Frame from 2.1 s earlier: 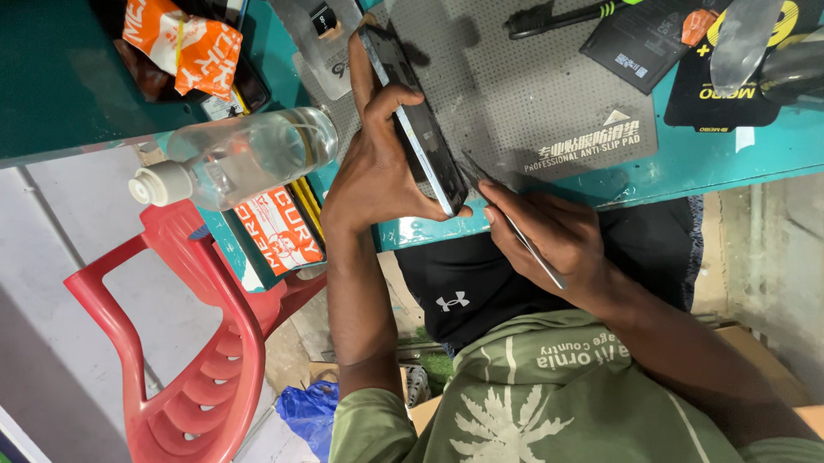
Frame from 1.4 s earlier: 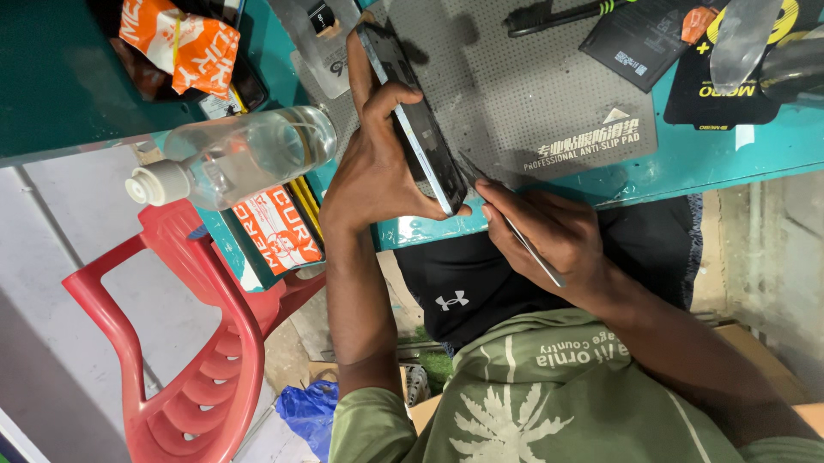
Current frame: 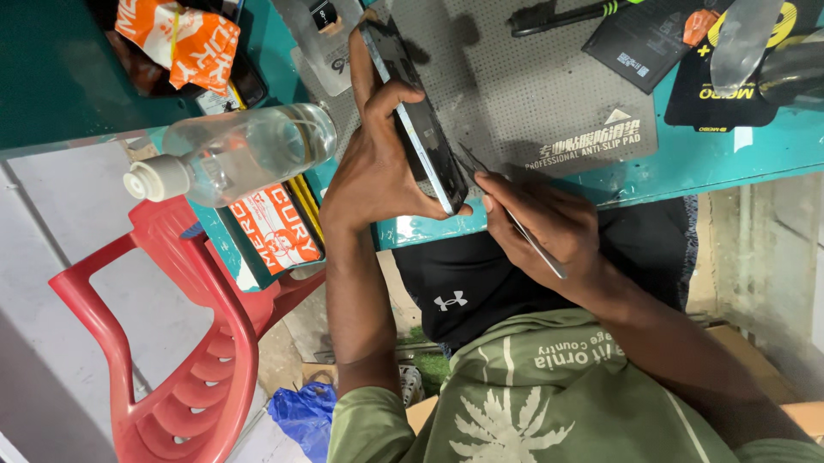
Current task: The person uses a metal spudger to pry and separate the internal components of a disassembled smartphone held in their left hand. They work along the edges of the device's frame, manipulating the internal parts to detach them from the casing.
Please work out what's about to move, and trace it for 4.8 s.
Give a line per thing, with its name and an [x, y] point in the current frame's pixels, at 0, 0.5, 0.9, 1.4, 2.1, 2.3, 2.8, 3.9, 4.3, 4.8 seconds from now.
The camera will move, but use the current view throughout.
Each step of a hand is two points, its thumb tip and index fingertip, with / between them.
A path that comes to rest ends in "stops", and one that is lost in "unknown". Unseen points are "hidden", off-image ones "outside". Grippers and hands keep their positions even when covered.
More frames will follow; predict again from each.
metal tweezers: [511, 215] [512, 217] [515, 215] [511, 216] [528, 214] [532, 226] [543, 227] [500, 229] [504, 244] [502, 234]
left hand: [475, 213]/[407, 90] [474, 213]/[408, 87] [474, 210]/[410, 84] [475, 211]/[408, 85] [470, 211]/[404, 83] [470, 209]/[405, 85] [467, 208]/[402, 90] [464, 198]/[398, 89] [468, 209]/[398, 91] [465, 210]/[397, 88]
right hand: [488, 198]/[484, 172] [487, 202]/[485, 174] [492, 199]/[486, 172] [488, 199]/[483, 172] [499, 199]/[489, 174] [509, 215]/[497, 188] [517, 216]/[504, 192] [482, 208]/[478, 183] [488, 217]/[478, 190] [482, 208]/[473, 177]

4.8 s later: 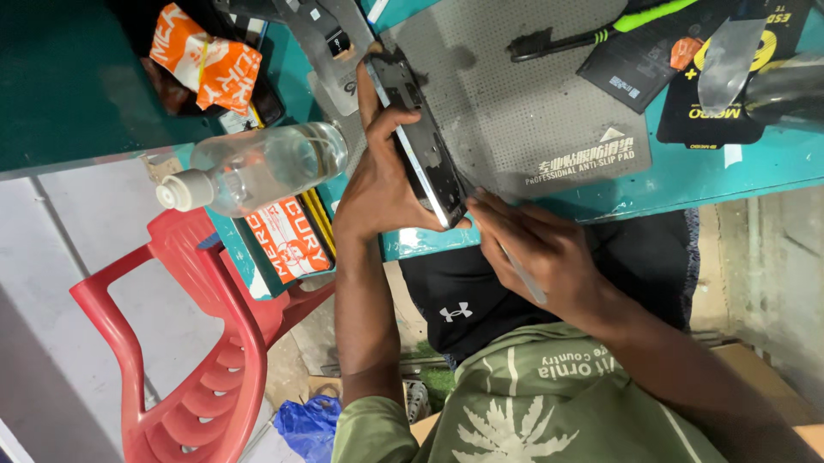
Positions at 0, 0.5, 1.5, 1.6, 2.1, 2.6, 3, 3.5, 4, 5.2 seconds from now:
metal tweezers: [503, 246] [511, 246] [494, 207] [510, 243] [495, 216] [475, 169] [505, 242] [503, 249] [457, 160] [470, 193]
left hand: [468, 223]/[407, 110] [471, 218]/[410, 111] [464, 215]/[392, 95] [468, 221]/[391, 101] [466, 222]/[389, 102] [466, 231]/[392, 105] [469, 226]/[390, 103] [469, 226]/[391, 97] stops
right hand: [484, 221]/[476, 192] [490, 220]/[481, 190] [477, 193]/[463, 155] [487, 217]/[477, 188] [476, 204]/[465, 168] [451, 156]/[436, 116] [486, 232]/[476, 197] [489, 234]/[481, 197] [443, 144]/[428, 103] [462, 187]/[446, 146]

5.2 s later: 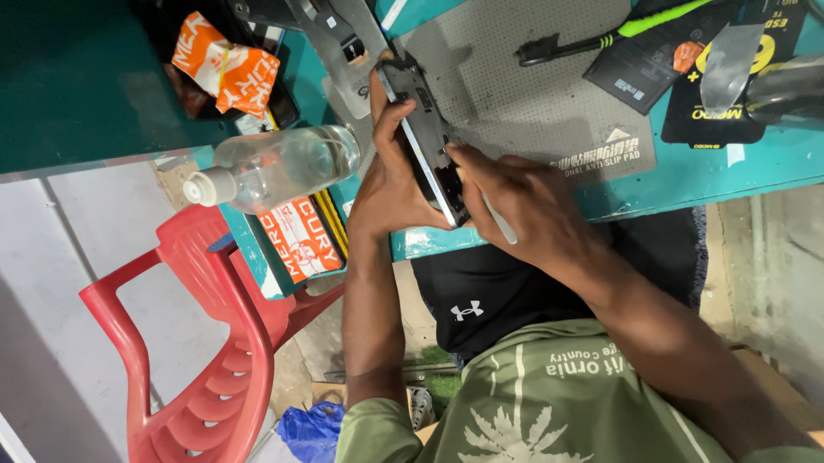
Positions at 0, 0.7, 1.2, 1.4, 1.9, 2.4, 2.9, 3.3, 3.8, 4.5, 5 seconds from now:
metal tweezers: [483, 193] [517, 203] [501, 209] [499, 209] [512, 198] [543, 107] [510, 80] [491, 73] [493, 76] [497, 77] [508, 85]
left hand: [474, 213]/[406, 99] [470, 232]/[393, 112] [472, 233]/[390, 112] [471, 232]/[387, 111] [468, 239]/[395, 114] [469, 243]/[399, 119] [474, 242]/[401, 117] [474, 239]/[401, 118] [476, 235]/[409, 120] [474, 231]/[409, 111] [476, 232]/[404, 109]
right hand: [474, 188]/[460, 148] [495, 191]/[484, 157] [491, 207]/[482, 178] [489, 206]/[482, 179] [489, 188]/[486, 159] [481, 143]/[492, 123] [469, 143]/[479, 114] [456, 132]/[474, 101] [459, 132]/[476, 105] [463, 129]/[478, 104] [472, 144]/[484, 122]

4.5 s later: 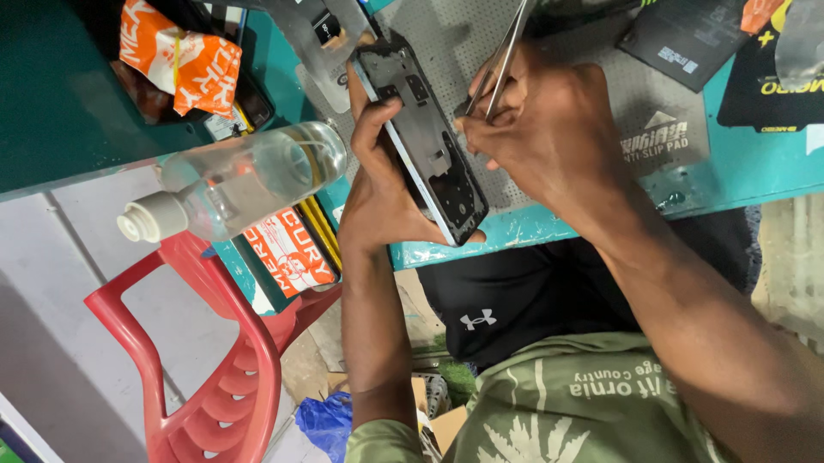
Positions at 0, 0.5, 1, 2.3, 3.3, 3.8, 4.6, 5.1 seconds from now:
metal tweezers: [505, 54] [519, 65] [525, 74] [508, 67] [525, 106] [531, 114] [522, 113] [495, 114]
left hand: [479, 242]/[391, 107] [482, 242]/[385, 105] [486, 241]/[390, 100] [475, 230]/[384, 94] [481, 232]/[385, 88] [479, 231]/[385, 93] stops
right hand: [462, 123]/[480, 91] [473, 142]/[488, 113] [477, 155]/[493, 122] [475, 150]/[488, 132] [487, 187]/[503, 165] [487, 193]/[501, 171] [494, 192]/[506, 170] [485, 184]/[496, 169]

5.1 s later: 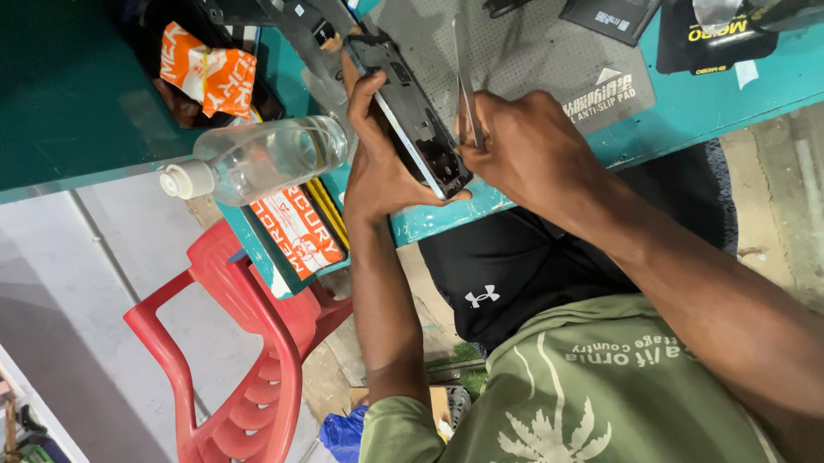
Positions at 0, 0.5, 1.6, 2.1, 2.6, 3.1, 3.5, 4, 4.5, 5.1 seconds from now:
disassembled smartphone frame: [408, 114] [410, 117] [405, 121] [406, 123] [408, 121] [411, 124] [409, 130] stops
metal tweezers: [465, 84] [471, 85] [454, 67] [433, 44] [447, 27] [455, 24] [455, 32] [459, 39] [458, 48] [453, 60]
left hand: [471, 196]/[377, 76] [471, 199]/[378, 77] [471, 202]/[372, 76] [470, 206]/[373, 81] [470, 204]/[376, 82] [474, 207]/[386, 90] [470, 208]/[383, 94] [464, 211]/[370, 103] [466, 214]/[369, 95] [466, 210]/[375, 89]
right hand: [464, 145]/[472, 132] [463, 146]/[472, 128] [447, 131]/[450, 113] [428, 106]/[428, 89] [433, 102]/[439, 84] [438, 100]/[445, 88] [441, 105]/[448, 90] [435, 107]/[444, 87] [433, 114]/[443, 95] [435, 122]/[445, 108]

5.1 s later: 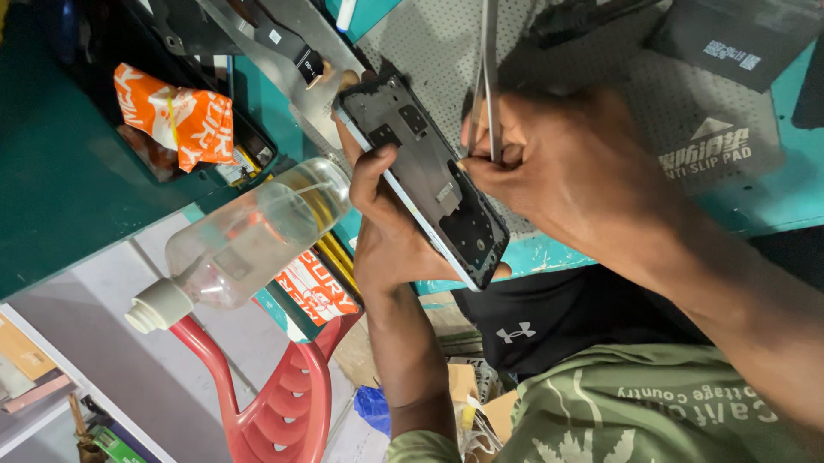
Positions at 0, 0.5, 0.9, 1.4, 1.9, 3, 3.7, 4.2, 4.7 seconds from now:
metal tweezers: [488, 71] [493, 65] [498, 58] [497, 65] [460, 77] [607, 110] [570, 155] [602, 254] [576, 282]
right hand: [463, 167]/[475, 142] [463, 164]/[473, 137] [467, 161]/[476, 130] [466, 163]/[476, 133] [462, 166]/[470, 149] [516, 187]/[526, 155] [500, 206]/[510, 187] [557, 242]/[545, 203] [545, 265]/[537, 225]

